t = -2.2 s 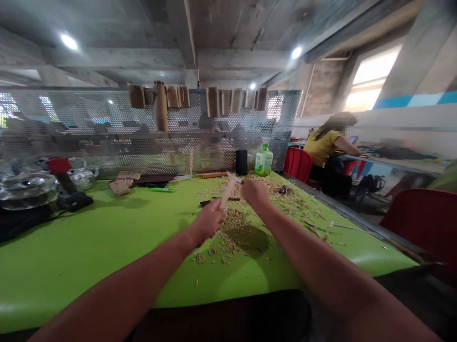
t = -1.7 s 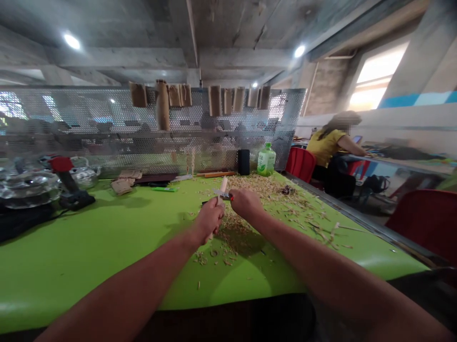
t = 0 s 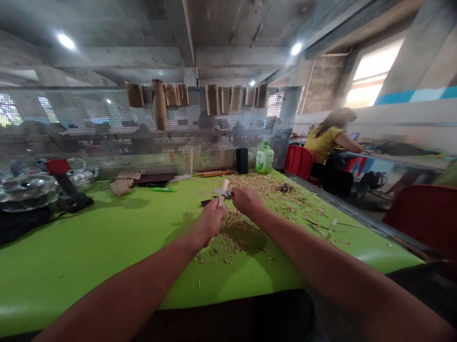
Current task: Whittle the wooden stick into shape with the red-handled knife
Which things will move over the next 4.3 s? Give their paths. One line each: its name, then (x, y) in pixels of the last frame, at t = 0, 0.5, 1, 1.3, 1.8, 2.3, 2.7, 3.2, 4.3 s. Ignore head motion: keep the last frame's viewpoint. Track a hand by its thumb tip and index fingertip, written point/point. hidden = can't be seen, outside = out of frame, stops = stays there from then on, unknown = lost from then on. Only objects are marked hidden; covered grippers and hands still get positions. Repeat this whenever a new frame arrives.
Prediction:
flat pale wooden stick: (222, 198) (224, 200) (222, 196) (222, 196) (224, 199) (239, 204) (219, 194) (229, 201) (258, 210)
red-handled knife: (231, 195) (237, 189) (244, 185) (234, 191) (236, 190) (269, 179) (234, 191) (239, 187) hidden
left hand: (228, 207)/(228, 207) (232, 212)/(232, 213) (226, 205)/(226, 207) (227, 205)/(226, 206) (228, 209)/(228, 211) (237, 216)/(239, 217) (223, 204)/(224, 205) (234, 211)/(235, 213) (247, 219)/(246, 220)
right hand: (234, 195)/(233, 197) (242, 188)/(241, 190) (245, 186)/(244, 188) (237, 194)/(235, 195) (238, 191)/(237, 194) (268, 185)/(265, 186) (235, 193)/(233, 194) (241, 191)/(239, 194) unknown

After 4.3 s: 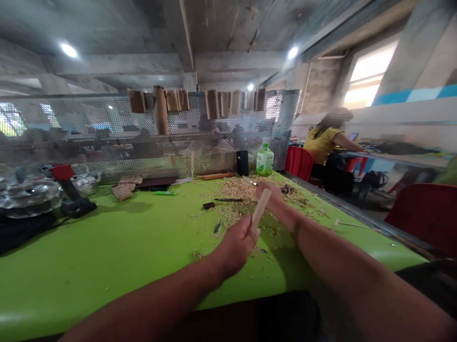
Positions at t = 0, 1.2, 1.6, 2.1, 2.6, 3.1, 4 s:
flat pale wooden stick: (258, 212) (229, 197) (221, 195) (221, 195) (253, 206) (221, 195) (225, 197)
red-handled knife: hidden (257, 183) (234, 195) (229, 199) (268, 181) (232, 195) (233, 195)
left hand: (247, 220)/(247, 222) (235, 212)/(238, 210) (228, 207)/(225, 208) (227, 207)/(223, 208) (247, 221)/(248, 220) (227, 206)/(224, 208) (229, 207)/(227, 208)

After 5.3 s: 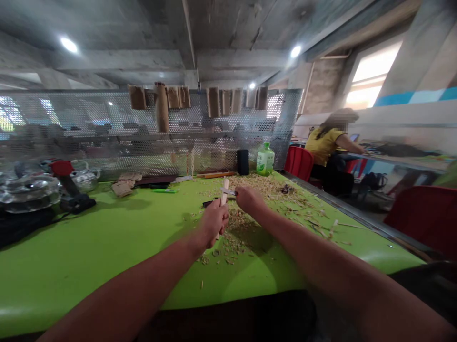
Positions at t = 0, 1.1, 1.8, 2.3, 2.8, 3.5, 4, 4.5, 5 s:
flat pale wooden stick: (224, 198) (224, 196) (227, 198) (231, 194) (226, 193) (226, 192) (229, 193) (233, 191) (229, 194)
red-handled knife: (236, 193) (234, 192) (240, 188) (254, 180) (250, 184) (251, 182) (241, 189) (245, 189) (240, 189)
left hand: (229, 206)/(230, 206) (230, 208)/(231, 205) (237, 214)/(239, 209) (233, 201)/(237, 199) (228, 198)/(232, 204) (230, 199)/(233, 200) (233, 205)/(230, 193) (235, 208)/(232, 190) (232, 202)/(233, 191)
right hand: (236, 194)/(236, 197) (235, 195)/(234, 198) (246, 188)/(244, 189) (251, 183)/(249, 184) (243, 183)/(243, 188) (243, 183)/(243, 189) (239, 190)/(233, 185) (241, 189)/(235, 186) (240, 190)/(237, 188)

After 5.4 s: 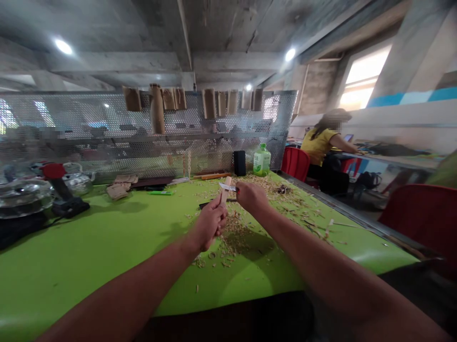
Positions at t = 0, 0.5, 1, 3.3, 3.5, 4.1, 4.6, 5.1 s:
flat pale wooden stick: (224, 197) (225, 199) (221, 198) (244, 204) (221, 198) (216, 196) (235, 198) (218, 194)
red-handled knife: (236, 189) (237, 188) (242, 183) hidden (245, 181) (225, 198) (256, 182) (229, 195)
left hand: (228, 206)/(231, 196) (228, 209)/(230, 199) (226, 205)/(225, 206) (243, 221)/(244, 216) (226, 205)/(225, 209) (224, 203)/(219, 206) (238, 212)/(236, 214) (225, 199)/(221, 205)
right hand: (237, 190)/(237, 192) (242, 186)/(240, 188) (244, 186)/(241, 183) unknown

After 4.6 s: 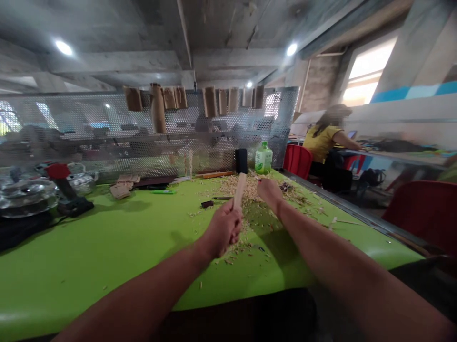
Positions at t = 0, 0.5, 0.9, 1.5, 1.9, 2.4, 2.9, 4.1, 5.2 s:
flat pale wooden stick: (238, 197) (220, 193) (220, 194) (228, 197) (221, 194) (221, 195) (236, 195) (248, 199) (224, 193)
red-handled knife: (258, 181) (231, 194) (228, 198) (256, 180) (234, 193) (230, 197) (264, 179) (268, 178) (235, 192)
left hand: (240, 211)/(239, 213) (228, 198)/(224, 204) (227, 202)/(223, 206) (235, 209)/(234, 211) (227, 204)/(225, 207) (226, 204)/(224, 206) (242, 212)/(242, 216) (247, 218)/(248, 216) (230, 204)/(227, 207)
right hand: (258, 185)/(256, 187) (233, 196)/(230, 197) (231, 197)/(230, 200) (258, 182)/(257, 183) (235, 195)/(232, 197) (231, 197)/(231, 200) (264, 182)/(263, 183) (266, 184)/(265, 186) (235, 192)/(236, 194)

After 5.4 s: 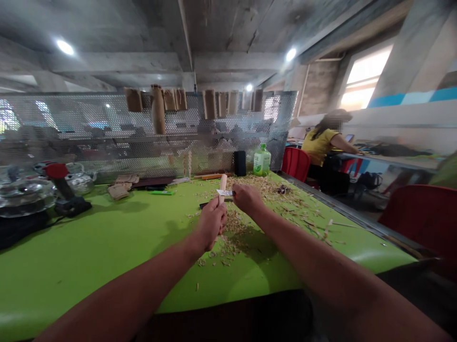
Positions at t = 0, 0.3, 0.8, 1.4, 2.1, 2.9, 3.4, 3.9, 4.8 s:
flat pale wooden stick: (222, 195) (255, 207) (218, 195) (216, 193) (249, 209) (218, 193) (240, 203) (222, 194) (227, 200)
red-handled knife: (233, 193) (270, 178) (241, 186) (226, 199) (257, 180) (227, 198) (250, 179) (248, 184) (245, 190)
left hand: (227, 204)/(226, 208) (247, 222)/(247, 225) (224, 204)/(225, 202) (222, 202)/(219, 205) (243, 218)/(243, 220) (224, 203)/(220, 208) (240, 216)/(240, 219) (225, 199)/(229, 198) (230, 208)/(228, 211)
right hand: (233, 193)/(232, 194) (265, 182)/(264, 184) (238, 188)/(234, 188) (226, 199)/(225, 202) (256, 186)/(254, 188) (228, 196)/(228, 200) (252, 186)/(250, 187) (236, 184)/(235, 183) (235, 179)/(233, 187)

